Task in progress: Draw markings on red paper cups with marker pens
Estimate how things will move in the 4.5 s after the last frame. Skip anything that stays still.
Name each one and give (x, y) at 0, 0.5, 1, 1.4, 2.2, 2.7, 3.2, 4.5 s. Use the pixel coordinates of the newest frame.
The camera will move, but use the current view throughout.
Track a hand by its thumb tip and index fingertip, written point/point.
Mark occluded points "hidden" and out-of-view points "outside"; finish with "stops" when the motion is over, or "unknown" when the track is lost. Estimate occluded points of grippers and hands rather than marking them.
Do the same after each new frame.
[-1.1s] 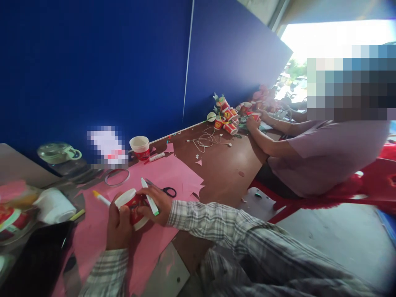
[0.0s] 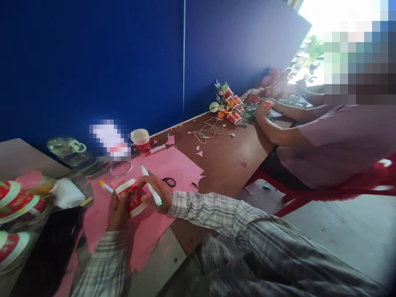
right hand: (143, 196)/(138, 179) (146, 194)/(140, 191) (143, 188)/(138, 178) (147, 198)/(136, 189) (147, 195)/(139, 186) (148, 195)/(138, 189) (149, 194)/(141, 187) (147, 188)/(141, 183)

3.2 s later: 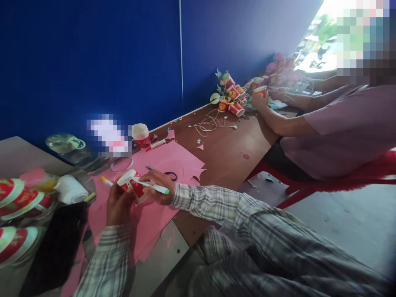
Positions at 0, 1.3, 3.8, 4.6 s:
left hand: (132, 188)/(126, 175) (131, 189)/(126, 175) (141, 190)/(131, 181) (142, 189)/(132, 179)
right hand: (149, 188)/(141, 182) (146, 183)/(141, 177) (143, 196)/(134, 186) (145, 186)/(137, 182)

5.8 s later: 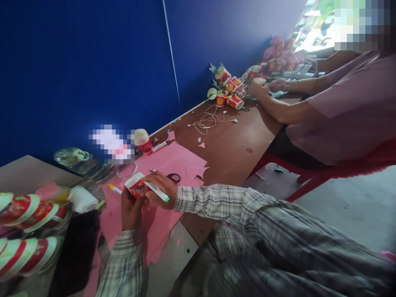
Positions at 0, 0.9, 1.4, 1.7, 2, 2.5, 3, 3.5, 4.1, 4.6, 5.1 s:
right hand: (148, 192)/(143, 180) (148, 195)/(139, 186) (147, 194)/(139, 186) (147, 194)/(140, 185) (147, 194)/(140, 185) (147, 193)/(140, 184) (148, 192)/(142, 183) (149, 193)/(142, 186) (148, 195)/(140, 188) (148, 194)/(140, 188) (148, 192)/(142, 185)

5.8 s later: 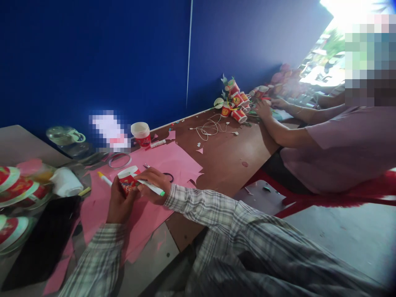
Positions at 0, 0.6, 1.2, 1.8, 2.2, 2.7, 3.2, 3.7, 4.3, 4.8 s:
right hand: (140, 186)/(134, 178) (141, 186)/(134, 178) (141, 185)/(135, 178) (141, 185)/(135, 177) (141, 184)/(135, 177) (141, 184)/(136, 176) (147, 181)/(139, 181) (145, 178)/(137, 174) (146, 177)/(141, 177) (141, 187)/(134, 184)

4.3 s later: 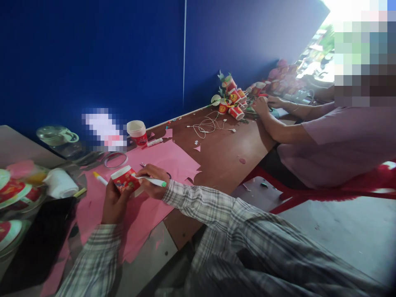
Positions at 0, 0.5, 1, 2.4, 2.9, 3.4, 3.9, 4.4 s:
white marker with green end: (152, 181) (149, 188) (150, 183) (150, 183) (148, 177) (147, 185) (146, 189) (147, 191)
right hand: (142, 176)/(137, 176) (137, 187)/(130, 184) (141, 180)/(135, 179) (139, 180)/(134, 178) (141, 176)/(136, 168) (136, 185)/(132, 174) (133, 189)/(129, 177) (134, 189)/(129, 178)

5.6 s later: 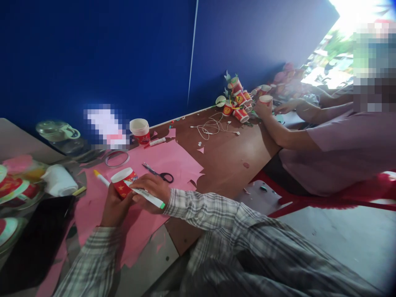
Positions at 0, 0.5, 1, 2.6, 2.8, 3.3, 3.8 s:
right hand: (136, 195)/(130, 185) (136, 193)/(130, 183) (139, 191)/(132, 185) (137, 195)/(130, 188) (141, 187)/(134, 182) (139, 190)/(132, 187) (140, 187)/(133, 180)

